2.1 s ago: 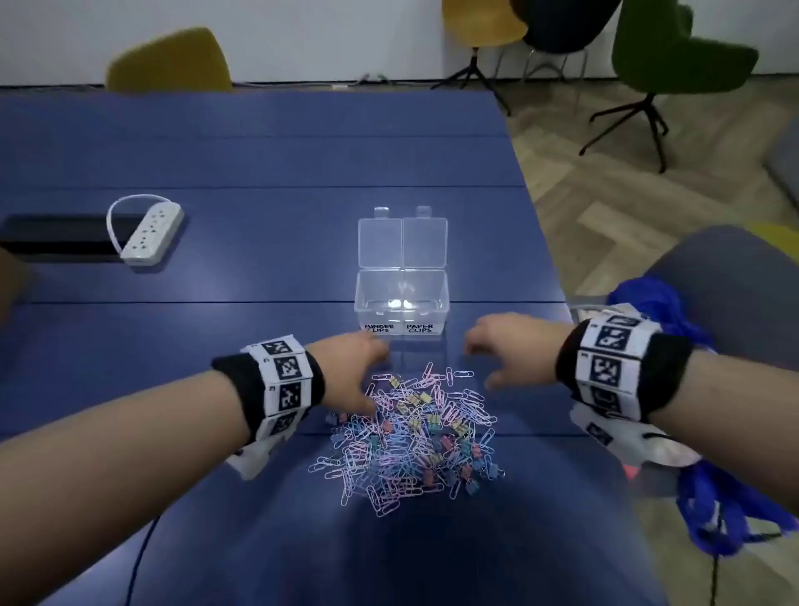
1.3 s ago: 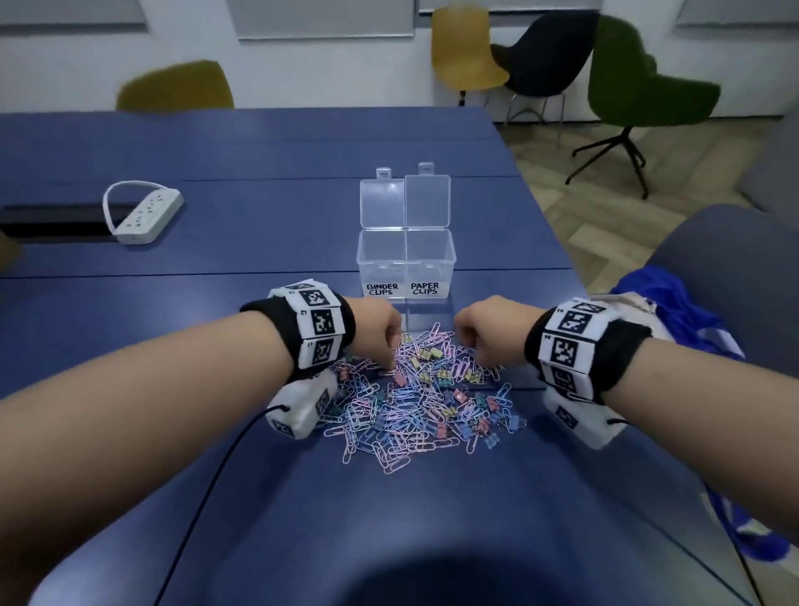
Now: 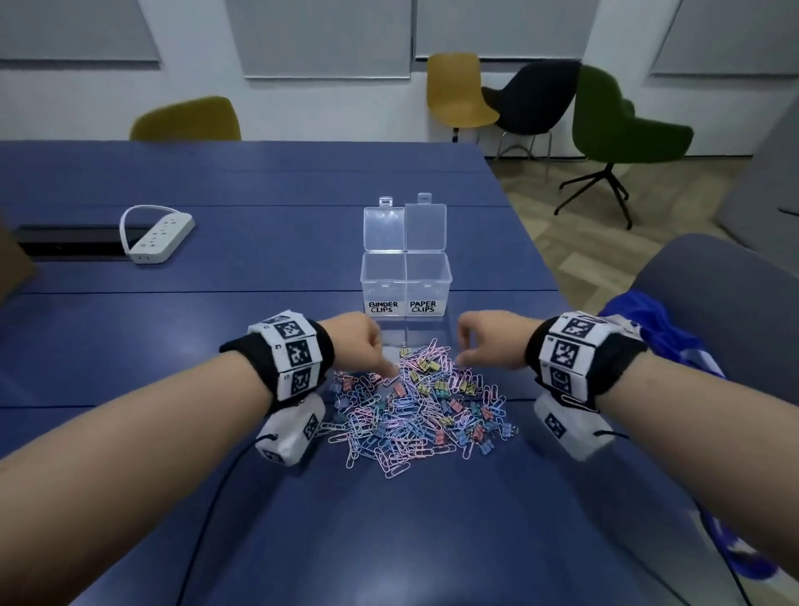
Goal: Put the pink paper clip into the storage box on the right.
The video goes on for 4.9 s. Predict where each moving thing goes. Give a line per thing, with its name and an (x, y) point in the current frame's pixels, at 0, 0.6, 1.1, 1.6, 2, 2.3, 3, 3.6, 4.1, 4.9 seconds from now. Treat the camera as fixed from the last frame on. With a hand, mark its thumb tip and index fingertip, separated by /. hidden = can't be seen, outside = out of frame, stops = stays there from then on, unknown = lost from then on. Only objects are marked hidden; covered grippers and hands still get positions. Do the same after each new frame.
bunch of pink and blue paper clips: hidden hidden hidden hidden hidden hidden hidden (341, 378) (357, 382) hidden
left hand: (400, 366)/(374, 362) (397, 377)/(389, 381) (359, 371)/(362, 372) (406, 380)/(377, 397) (416, 444)/(402, 390) (415, 406)/(398, 388) (369, 355)/(359, 366) (348, 354)/(364, 377) (346, 387)/(376, 372) (356, 417)/(361, 374)
right hand: (456, 360)/(467, 347) (443, 377)/(455, 372) (409, 457)/(406, 398) (423, 381)/(435, 385) (460, 354)/(462, 358) (464, 351)/(460, 360) (412, 417)/(424, 384) (431, 369)/(448, 383) (451, 359)/(437, 355) (398, 427)/(419, 386)

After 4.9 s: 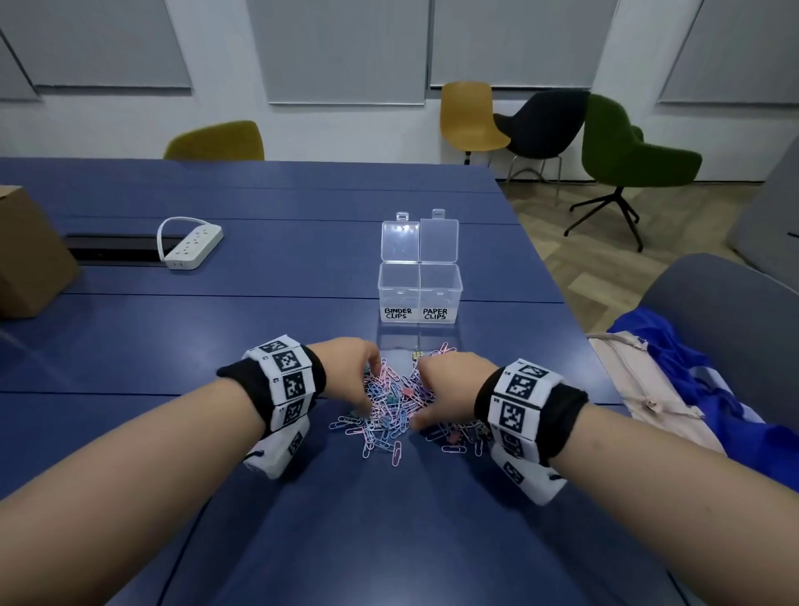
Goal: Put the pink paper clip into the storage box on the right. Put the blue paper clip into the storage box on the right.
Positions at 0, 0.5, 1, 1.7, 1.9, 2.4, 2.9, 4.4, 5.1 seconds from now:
bunch of pink and blue paper clips: hidden hidden (388, 371) (396, 367) (406, 324) (421, 312) (434, 301) stops
small bunch of pink paper clips: hidden hidden (457, 379) (469, 381) (476, 369) (470, 257) hidden hidden hidden
left hand: (371, 412)/(377, 374) (384, 384)/(376, 387) (389, 359)/(394, 353) (408, 357)/(419, 359) (416, 300)/(430, 319) (422, 207)/(444, 249) (405, 253)/(410, 276) (392, 382)/(395, 390) (400, 379)/(411, 363)
right hand: (411, 422)/(430, 386) (424, 397)/(436, 400) (454, 373)/(458, 363) (449, 375)/(453, 367) (459, 363)/(455, 365) (462, 247)/(458, 249) (439, 243)/(428, 251) (423, 387)/(417, 386) (460, 356)/(464, 358)

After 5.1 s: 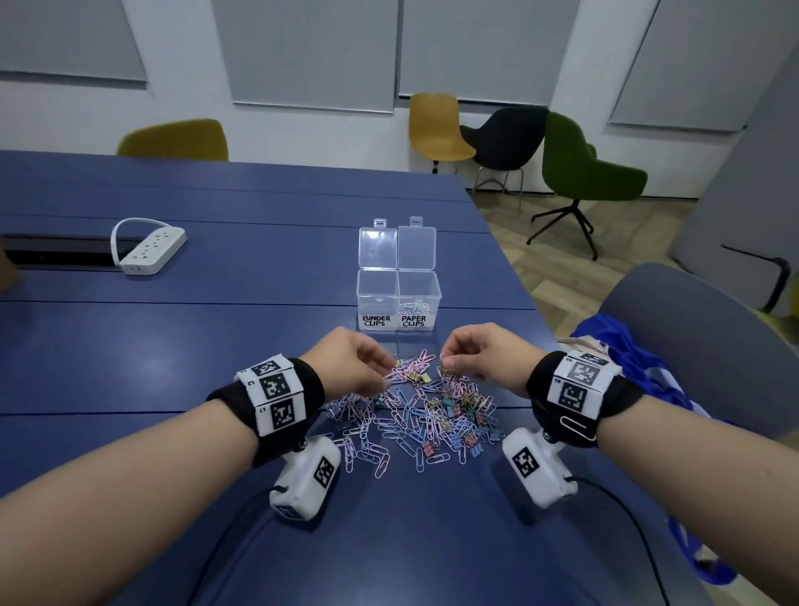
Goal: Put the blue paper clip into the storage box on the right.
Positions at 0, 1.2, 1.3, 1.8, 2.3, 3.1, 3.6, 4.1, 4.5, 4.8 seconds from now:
left hand: (382, 388)/(393, 372) (420, 407)/(410, 400) (418, 398)/(405, 399) (391, 372)/(389, 371) (381, 364)/(389, 360) (415, 431)/(393, 386) (407, 407)/(392, 397) (351, 357)/(359, 358) (390, 347)/(380, 360) (415, 433)/(397, 367)
right hand: (442, 364)/(446, 366) (484, 348)/(482, 346) (486, 342)/(494, 347) (463, 375)/(491, 389) (444, 389)/(466, 390) (451, 361)/(449, 369) (431, 418)/(427, 406) (432, 362)/(442, 378) (466, 336)/(449, 347) (451, 384)/(416, 352)

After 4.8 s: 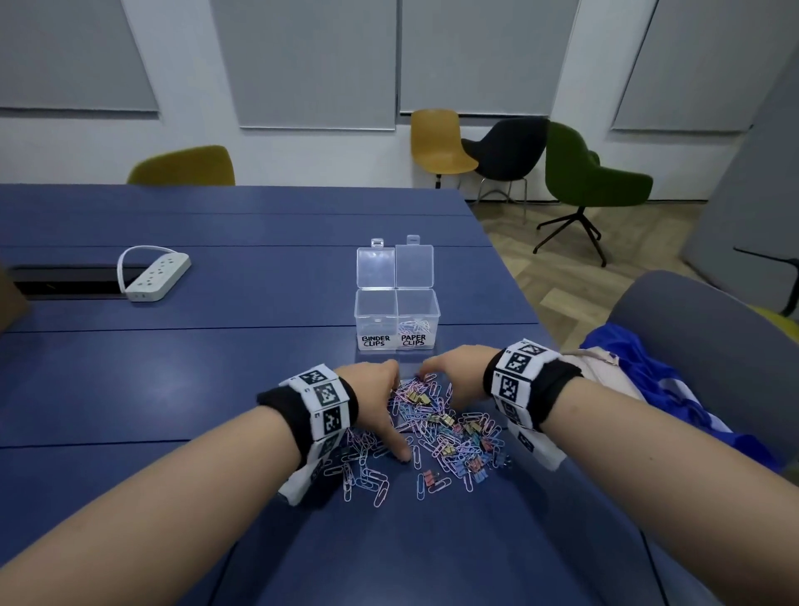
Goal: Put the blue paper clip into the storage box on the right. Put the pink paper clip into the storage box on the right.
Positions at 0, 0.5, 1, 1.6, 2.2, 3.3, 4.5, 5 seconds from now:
bunch of blue and pink paper clips: hidden hidden hidden (311, 405) hidden (412, 323) (412, 323) hidden
left hand: (414, 458)/(397, 389) (410, 410)/(398, 407) (364, 392)/(359, 387) (331, 384)/(337, 390) (357, 426)/(356, 407) (402, 253)/(394, 280) (346, 389)/(371, 371) (356, 427)/(387, 394)
right hand: (452, 405)/(416, 372) (445, 396)/(450, 396) (447, 373)/(452, 368) (391, 388)/(383, 401) (385, 421)/(382, 410) (459, 293)/(449, 300) (420, 297)/(412, 302) (433, 396)/(418, 401)

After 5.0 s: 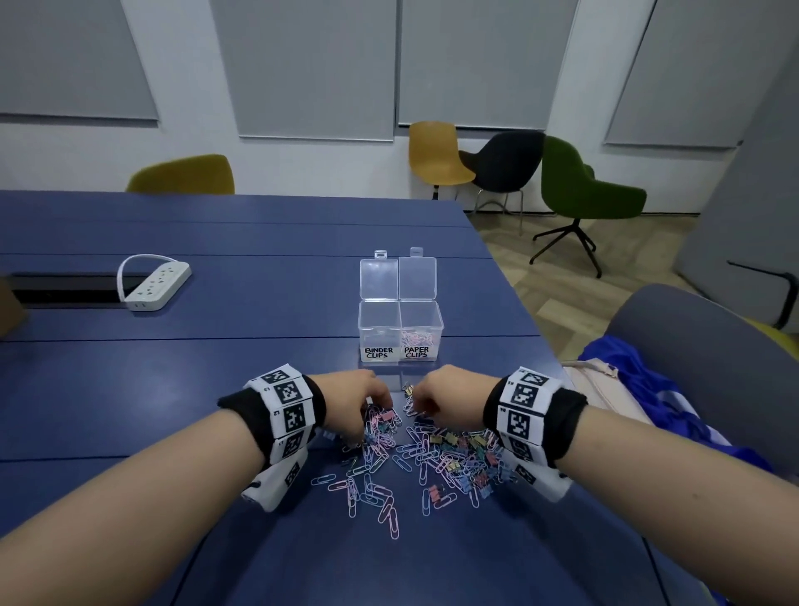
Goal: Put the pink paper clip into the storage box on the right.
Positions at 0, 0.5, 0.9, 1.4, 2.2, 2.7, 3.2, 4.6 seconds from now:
bunch of pink paper clips: hidden hidden hidden hidden (367, 425) (349, 417) (351, 428) (372, 435)
left hand: (360, 440)/(390, 407) (376, 440)/(383, 418) (373, 430)/(385, 419) (397, 464)/(396, 434) (371, 416)/(370, 410) (350, 412)/(358, 401) (374, 413)/(377, 421) (389, 433)/(399, 435)
right hand: (438, 409)/(422, 414) (432, 419)/(422, 420) (434, 422)/(427, 428) (443, 416)/(429, 420) (463, 395)/(440, 399) (424, 428)/(419, 422) (424, 437)/(413, 437) (488, 394)/(506, 398)

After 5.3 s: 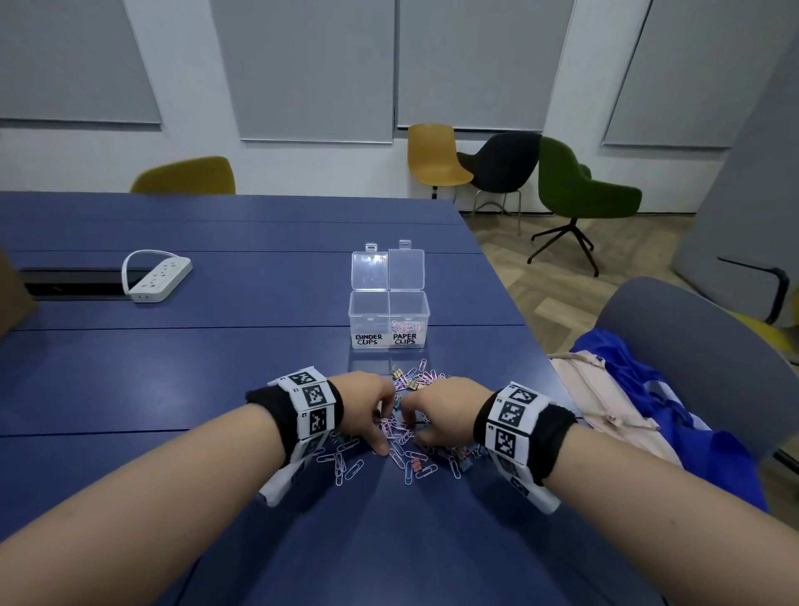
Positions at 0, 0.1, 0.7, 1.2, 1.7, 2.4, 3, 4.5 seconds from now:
bunch of pink paper clips: (356, 400) (356, 399) (354, 390) (354, 367) hidden hidden hidden hidden
small bunch of pink paper clips: (459, 373) (456, 372) (436, 365) (465, 373) (447, 367) (424, 358) (441, 386) hidden
left hand: (388, 453)/(384, 415) (392, 443)/(385, 419) (361, 367)/(359, 374) (357, 351)/(364, 356) (382, 380)/(353, 383) (379, 381)/(373, 398) (367, 356)/(355, 379) (341, 380)/(332, 384)
right hand: (415, 432)/(409, 419) (417, 419)/(411, 413) (439, 373)/(446, 373) (446, 344)/(451, 356) (421, 370)/(451, 375) (429, 365)/(438, 369) (450, 388)/(452, 376) (389, 412)/(405, 408)

